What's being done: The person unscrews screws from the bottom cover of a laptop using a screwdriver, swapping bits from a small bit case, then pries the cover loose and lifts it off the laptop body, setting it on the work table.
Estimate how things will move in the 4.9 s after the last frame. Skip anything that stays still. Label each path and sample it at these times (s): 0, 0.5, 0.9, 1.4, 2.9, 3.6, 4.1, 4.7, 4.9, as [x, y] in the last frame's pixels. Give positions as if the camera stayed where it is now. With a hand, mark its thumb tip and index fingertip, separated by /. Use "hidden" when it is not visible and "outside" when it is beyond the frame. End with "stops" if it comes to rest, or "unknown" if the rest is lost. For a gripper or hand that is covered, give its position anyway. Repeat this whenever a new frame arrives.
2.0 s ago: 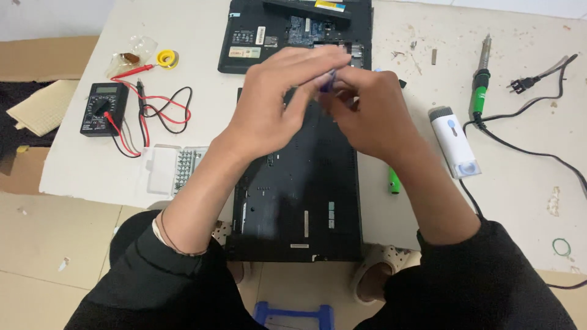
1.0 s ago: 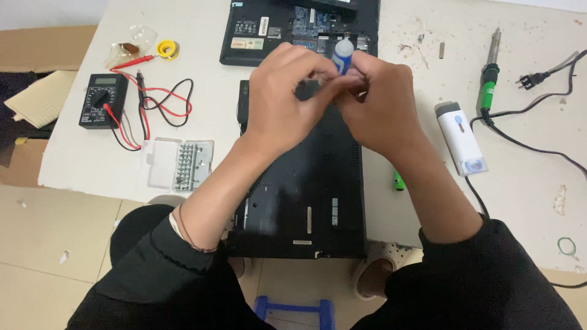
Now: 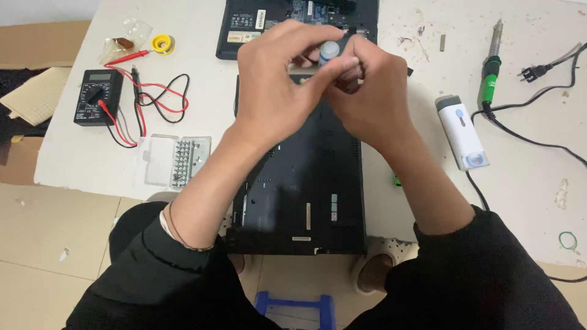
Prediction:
blue-handled screwdriver: [327, 60] [324, 56] [334, 68] [349, 62] [335, 63] [327, 74] [332, 70] [330, 71] [324, 67]
left hand: [353, 59]/[343, 38] [348, 47]/[346, 28] [338, 48]/[356, 20] [364, 65]/[356, 29] [354, 57]/[374, 35] [336, 45]/[349, 24] [347, 49]/[342, 35] [329, 51]/[358, 32] [349, 61]/[328, 47]
right hand: [326, 75]/[355, 83] [324, 74]/[338, 85] [323, 77]/[342, 93] [319, 66]/[363, 80] [335, 80]/[334, 100] [326, 76]/[334, 79] [332, 82]/[356, 98] [323, 82]/[324, 90] [321, 87]/[336, 98]

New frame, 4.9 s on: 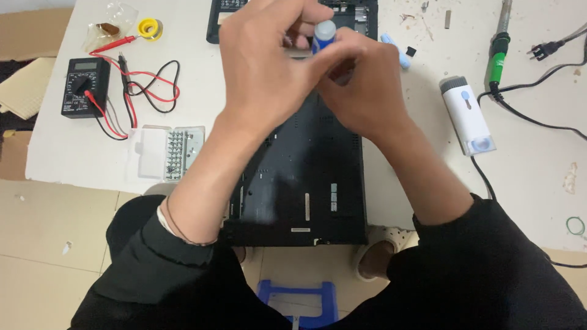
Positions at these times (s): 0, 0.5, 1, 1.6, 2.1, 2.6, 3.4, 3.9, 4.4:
blue-handled screwdriver: [322, 46] [335, 44] [343, 47] [352, 47] [384, 27] [386, 26] [367, 72] [378, 70] [373, 98]
left hand: [348, 37]/[325, 22] [359, 39]/[334, 26] [352, 49]/outside [307, 1]/outside [326, 105]/[317, 78] [319, 87]/[313, 96] [181, 143]/[188, 145] [175, 135]/[175, 148] [262, 104]/[233, 85]
right hand: [319, 68]/[335, 80] [316, 61]/[334, 68] [333, 70]/[317, 66] [326, 47]/[327, 59] [359, 14]/[355, 30] [366, 9]/[366, 29] [325, 82]/[327, 90] [341, 76]/[346, 94] [352, 103]/[387, 132]

